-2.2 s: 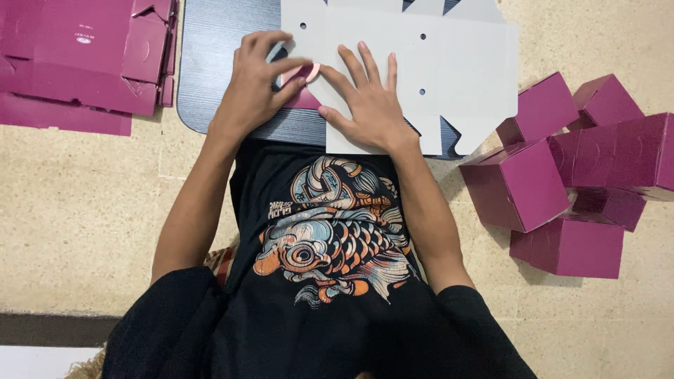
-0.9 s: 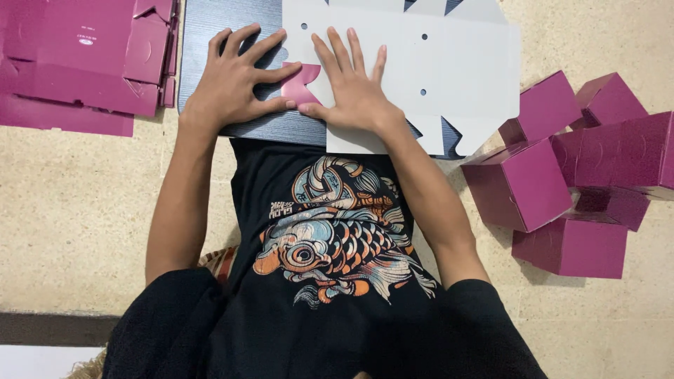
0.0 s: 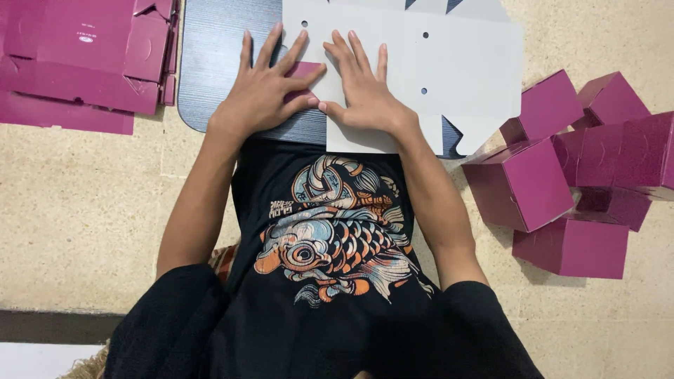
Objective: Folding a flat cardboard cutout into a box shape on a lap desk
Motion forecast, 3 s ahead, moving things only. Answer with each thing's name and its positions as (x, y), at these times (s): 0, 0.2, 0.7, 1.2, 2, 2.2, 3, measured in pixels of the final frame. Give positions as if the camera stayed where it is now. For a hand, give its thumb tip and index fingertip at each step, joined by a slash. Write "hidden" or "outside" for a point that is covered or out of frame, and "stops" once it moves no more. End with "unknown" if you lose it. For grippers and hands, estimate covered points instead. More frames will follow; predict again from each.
left hand: (317, 103)/(326, 72) (290, 100)/(298, 64) (284, 103)/(291, 69) (284, 101)/(293, 67) (291, 95)/(297, 70) (302, 91)/(302, 60) (310, 107)/(306, 52)
right hand: (315, 106)/(325, 46) (316, 107)/(324, 48) (289, 105)/(298, 22) (302, 106)/(310, 32) (310, 105)/(300, 56) (308, 103)/(303, 56) (312, 85)/(306, 51)

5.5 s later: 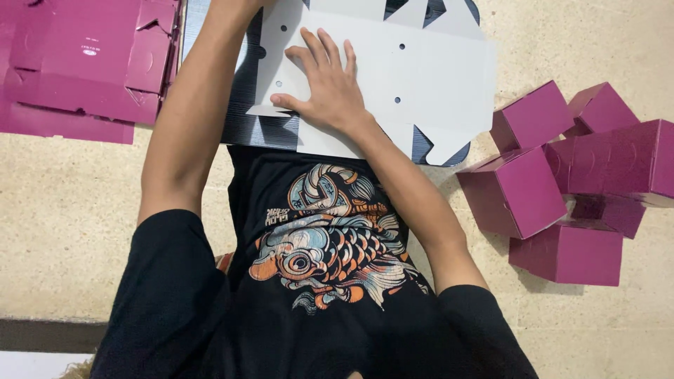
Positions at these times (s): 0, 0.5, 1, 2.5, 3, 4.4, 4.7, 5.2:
right hand: (270, 98)/(288, 56) (288, 79)/(289, 56) (299, 77)/(305, 49) (306, 47)/(304, 19) (280, 40)/(268, 17) (289, 33)/(273, 17) (319, 34)/(309, 20) (273, 29)/(264, 15)

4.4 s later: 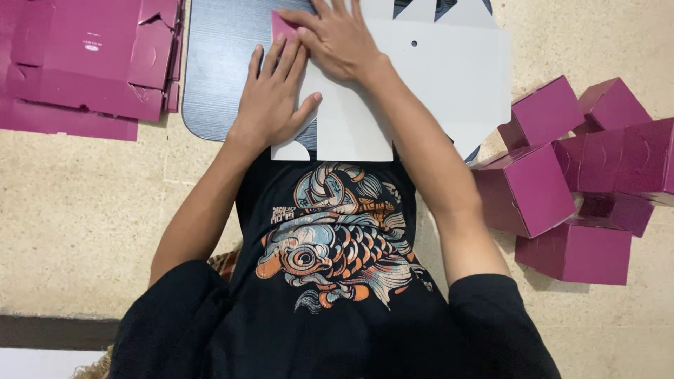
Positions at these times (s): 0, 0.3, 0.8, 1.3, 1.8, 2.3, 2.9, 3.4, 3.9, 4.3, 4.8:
white and magenta cardboard box cutout: (390, 69) (390, 70) (389, 69) (389, 67) (386, 67) (386, 66) (385, 67) (372, 51) (369, 45) (368, 42) (371, 48)
left hand: (320, 95)/(306, 43) (320, 96)/(306, 42) (327, 103)/(307, 47) (327, 104)/(310, 42) (324, 105)/(308, 47) (324, 102)/(308, 42) (321, 100)/(316, 73) (316, 53)/outside (331, 136)/(346, 61) (316, 143)/(328, 98) (320, 151)/(335, 102)
right hand: (300, 27)/(283, 10) (331, 28)/(320, 14) (284, 23)/(274, 9) (321, 20)/(317, 14) (288, 23)/(284, 13) (304, 26)/(298, 11) (405, 133)/(410, 91) (387, 145)/(396, 88) (385, 140)/(392, 87) (403, 128)/(391, 97) (414, 123)/(397, 103)

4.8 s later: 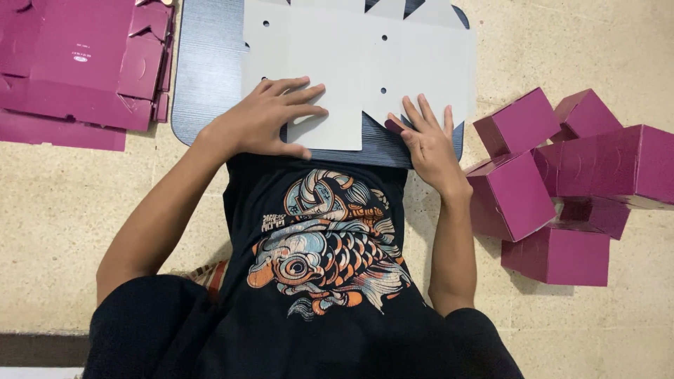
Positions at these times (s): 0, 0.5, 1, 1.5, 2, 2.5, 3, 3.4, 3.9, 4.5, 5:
white and magenta cardboard box cutout: (359, 63) (361, 64) (367, 69) (373, 74) (372, 76) (383, 69) (383, 68) (379, 62) (364, 57) stops
left hand: (311, 162)/(325, 114) (314, 108)/(318, 103) (336, 102)/(329, 102) (343, 100)/(329, 104) (342, 101)/(328, 105) (343, 104)/(331, 106) (340, 100)/(331, 110) (338, 100)/(328, 107) (335, 106)/(336, 95) (342, 108)/(335, 108) (264, 185)/(285, 89)
right hand: (401, 134)/(385, 115) (402, 140)/(387, 120) (399, 133)/(394, 131) (389, 148)/(379, 136) (407, 148)/(398, 141) (377, 119)/(373, 105) (388, 110)/(393, 78) (384, 119)/(373, 73) (357, 119)/(335, 84) (361, 121)/(359, 87) (390, 98)/(370, 73)

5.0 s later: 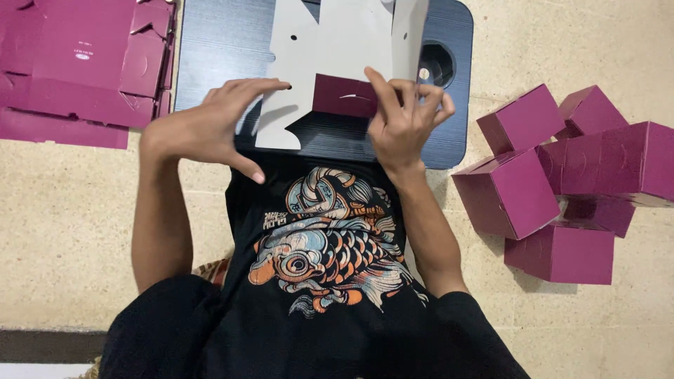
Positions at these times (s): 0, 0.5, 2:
left hand: (265, 181)/(287, 85) (292, 80)/(296, 66) (375, 94)/(376, 68)
right hand: (392, 94)/(372, 69) (367, 84)/(390, 54) (409, 78)/(411, 51)

